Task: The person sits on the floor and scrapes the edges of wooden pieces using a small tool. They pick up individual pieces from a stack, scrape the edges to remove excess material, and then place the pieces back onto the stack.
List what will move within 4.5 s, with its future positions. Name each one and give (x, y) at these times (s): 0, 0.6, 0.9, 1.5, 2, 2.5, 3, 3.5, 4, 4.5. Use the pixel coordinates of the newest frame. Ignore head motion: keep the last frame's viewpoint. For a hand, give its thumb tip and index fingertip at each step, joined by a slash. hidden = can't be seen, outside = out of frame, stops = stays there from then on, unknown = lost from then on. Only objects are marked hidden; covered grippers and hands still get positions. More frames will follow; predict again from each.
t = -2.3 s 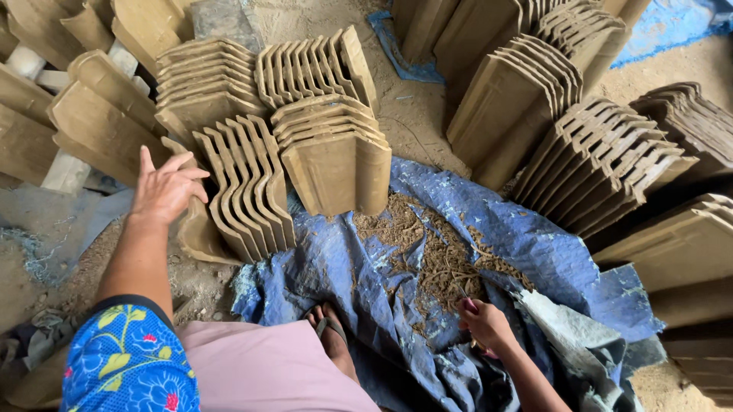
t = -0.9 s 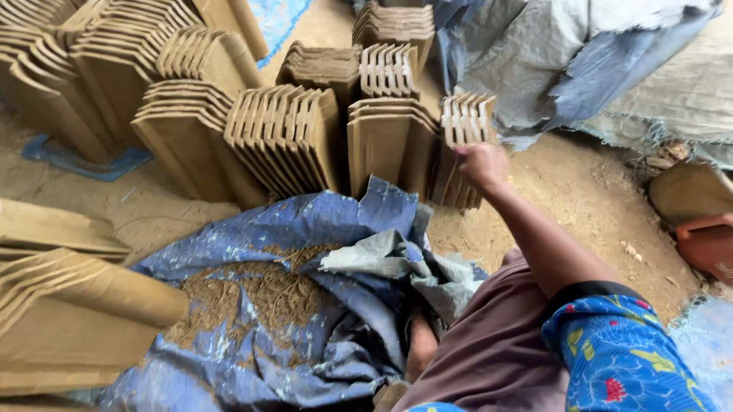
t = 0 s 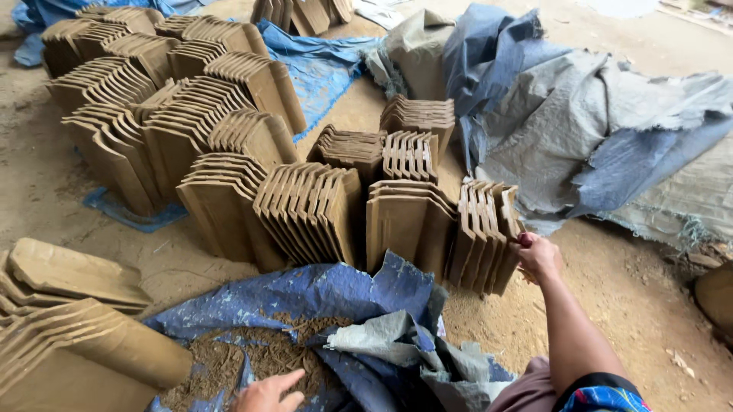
small knife with pink handle: (523, 240) (561, 238) (476, 308) (322, 407) (276, 371) (300, 302) (264, 352) (316, 293) (301, 310) (276, 350)
tan curved roof tile: (507, 243) (509, 314) (443, 344) (310, 381) (269, 406) (267, 370) (266, 352) (283, 347) (277, 359) (280, 348)
left hand: (301, 392)/(303, 367) (326, 373)/(334, 351) (419, 262)/(398, 270) (310, 377)/(303, 325) (258, 411)/(268, 361) (242, 390)/(234, 357) (247, 374)/(233, 343) (270, 374)/(257, 341) (260, 377)/(245, 350) (252, 375)/(244, 346)
right hand: (510, 243)/(516, 246) (538, 249)/(543, 244) (443, 317)/(461, 331) outside/(313, 403) (274, 369)/(285, 366) (289, 315)/(298, 304) (279, 356)/(275, 352) (323, 301)/(325, 300) (298, 306)/(296, 321) (272, 342)/(276, 367)

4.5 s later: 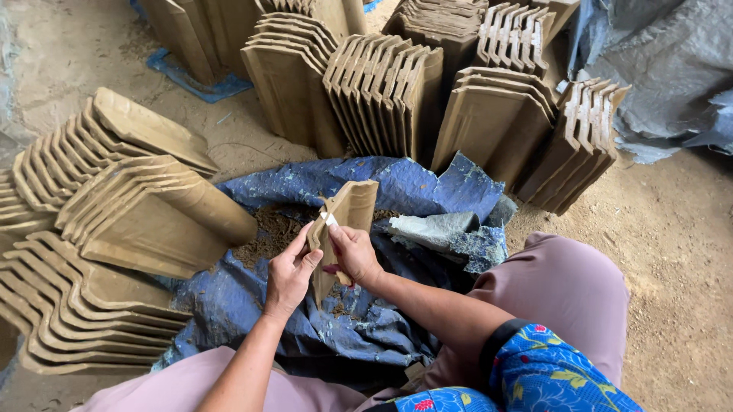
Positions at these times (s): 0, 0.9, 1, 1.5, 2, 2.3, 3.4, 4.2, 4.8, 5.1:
small knife with pink handle: (336, 231) (334, 244) (329, 251) (364, 201) (385, 196) (379, 210) (363, 239) (358, 242) (346, 253) (365, 241)
tan curved roof tile: (346, 229) (348, 227) (349, 229) (347, 237) (345, 239) (330, 241) (309, 260) stops
left hand: (320, 248)/(311, 222) (321, 247)/(317, 221) (321, 246)/(317, 221) (332, 250)/(319, 222) (317, 247)/(314, 224) (302, 247)/(302, 221) (336, 257)/(316, 246) (337, 245)/(318, 241) (337, 245)/(317, 240) (333, 258)/(316, 243)
right hand: (333, 224)/(335, 246) (325, 246)/(334, 266) (326, 252)/(337, 268) (373, 211)/(374, 208) (388, 211)/(388, 208) (387, 227)/(385, 222) (370, 250)/(368, 247) (353, 240)/(351, 255) (339, 257)/(343, 269) (371, 255)/(368, 252)

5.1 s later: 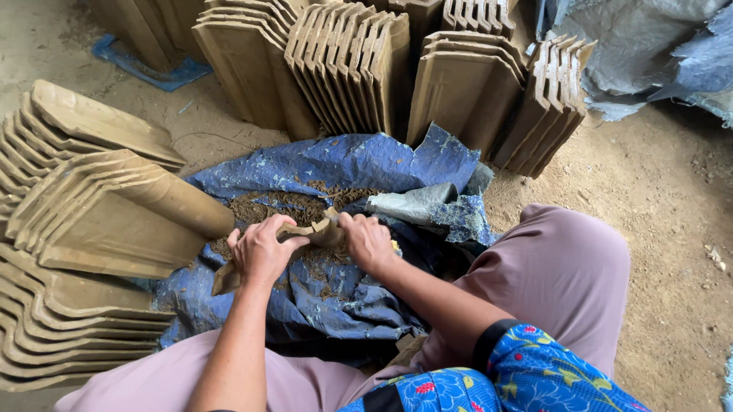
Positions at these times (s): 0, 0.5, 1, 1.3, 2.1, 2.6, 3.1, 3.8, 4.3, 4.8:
small knife with pink handle: (342, 220) (342, 231) (294, 236) (305, 235) (300, 230) (327, 242) (297, 219) (316, 294) (311, 246) (331, 234)
tan curved roof tile: (289, 240) (273, 241) (255, 255) (255, 254) (252, 259) (253, 261) (252, 256) (272, 282) (317, 244) (313, 249)
left hand: (310, 240)/(292, 226) (276, 250)/(240, 235) (248, 260)/(214, 255) (238, 263)/(205, 257) (242, 271)/(208, 260) (248, 276)/(213, 261) (262, 260)/(226, 242) (248, 269)/(233, 276) (288, 285)/(292, 273) (275, 290)/(281, 275)
right hand: (350, 233)/(347, 231) (343, 235)/(350, 237) (302, 244)/(301, 245) (316, 242)/(311, 243) (296, 239)/(300, 234) (332, 248)/(332, 250) (286, 230)/(286, 219) (310, 318)/(320, 301) (313, 252)/(317, 252) (346, 240)/(343, 242)

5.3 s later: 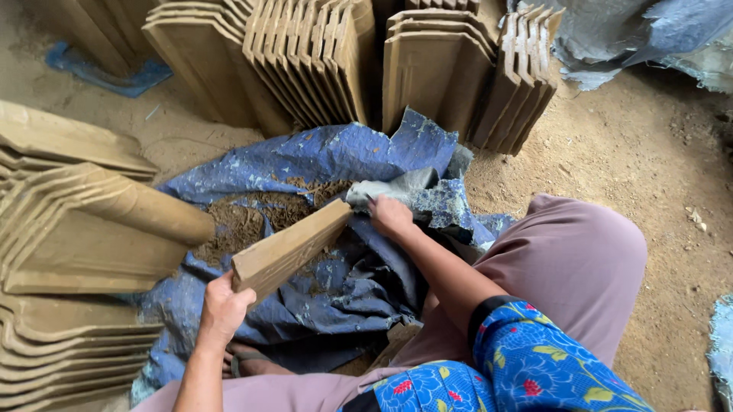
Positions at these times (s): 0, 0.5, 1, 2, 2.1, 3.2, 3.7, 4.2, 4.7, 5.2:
small knife with pink handle: (372, 203) (301, 255) (317, 232) (362, 224) (339, 220) (276, 228) (281, 256) (315, 184) (327, 236) (300, 252)
tan curved roof tile: (292, 248) (307, 241) (298, 249) (264, 257) (264, 264) (233, 285) (281, 268) (290, 258) (300, 251) (306, 250)
left hand: (250, 295)/(258, 277) (272, 288)/(281, 272) (270, 288)/(276, 279) (211, 266)/(208, 274) (209, 270)/(206, 280) (171, 322)/(176, 319) (226, 275)/(250, 274) (284, 266)/(274, 252) (291, 266)/(284, 252) (293, 268)/(285, 254)
right hand: (367, 201)/(378, 209) (287, 254)/(298, 274) (306, 256)/(301, 255) (366, 228)/(371, 230) (338, 232)/(346, 230) (276, 232)/(275, 240) (252, 273)/(267, 271) (313, 194)/(321, 187) (311, 238)/(319, 257) (299, 253)/(313, 258)

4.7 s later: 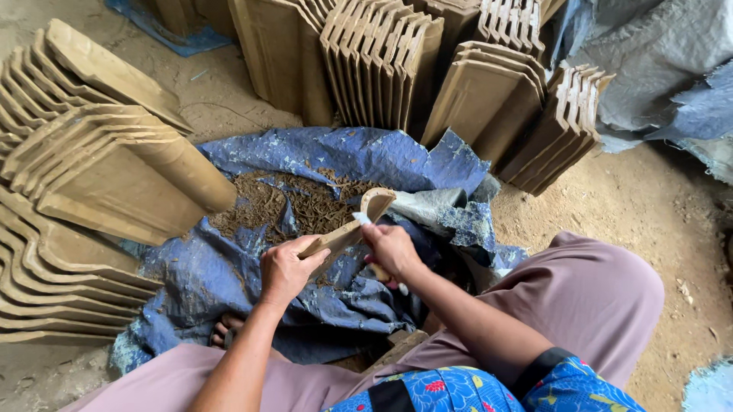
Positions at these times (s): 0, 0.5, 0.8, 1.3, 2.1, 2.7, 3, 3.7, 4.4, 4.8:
small knife with pink handle: (369, 229) (345, 237) (383, 202) (393, 194) (365, 226) (361, 207) (366, 230) (336, 235) (361, 232) (375, 236)
tan curved roof tile: (338, 238) (343, 238) (348, 237) (354, 233) (310, 236) (316, 256) (317, 264) (276, 273) outside outside
left hand: (326, 251)/(322, 236) (327, 253)/(323, 238) (326, 252)/(322, 237) (334, 252)/(329, 238) (285, 264)/(273, 250) (283, 237)/(263, 248) (276, 267)/(270, 272) (260, 278)/(269, 267) outside outside
right hand: (355, 228)/(355, 247) (345, 238)/(355, 246) (395, 214)/(392, 214) (400, 206)/(399, 208) (353, 225)/(358, 230) (359, 234)/(362, 225) (361, 240)/(361, 240) (319, 236)/(320, 236) (351, 237)/(351, 238) (368, 241)/(380, 245)

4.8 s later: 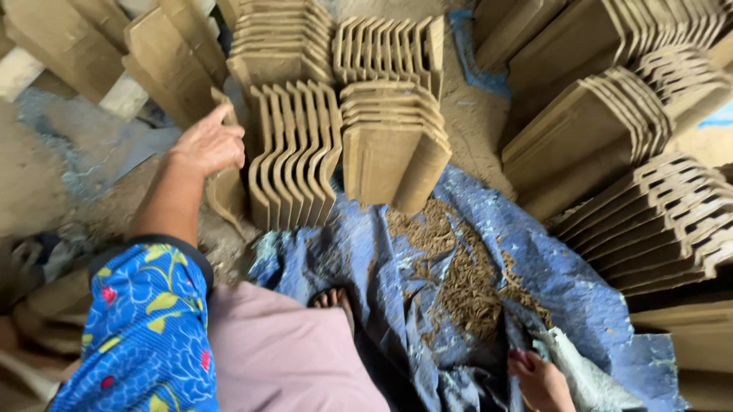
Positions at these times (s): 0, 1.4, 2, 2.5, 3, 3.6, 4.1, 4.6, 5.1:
small knife with pink handle: (519, 358) outside outside outside outside outside (565, 291) (480, 294) (471, 280)
tan curved roof tile: (227, 177) hidden hidden hidden hidden hidden (244, 202) stops
tan curved roof tile: outside outside outside outside outside outside (491, 325) (442, 292) (435, 293)
left hand: (223, 160)/(237, 167) (463, 186)/(484, 180) outside outside outside outside (487, 329)/(497, 302) (449, 295)/(439, 265) (435, 295)/(430, 266)
right hand: (510, 357)/(515, 370) outside outside outside outside outside (565, 292)/(571, 291) (481, 293)/(473, 297) (470, 278)/(468, 285)

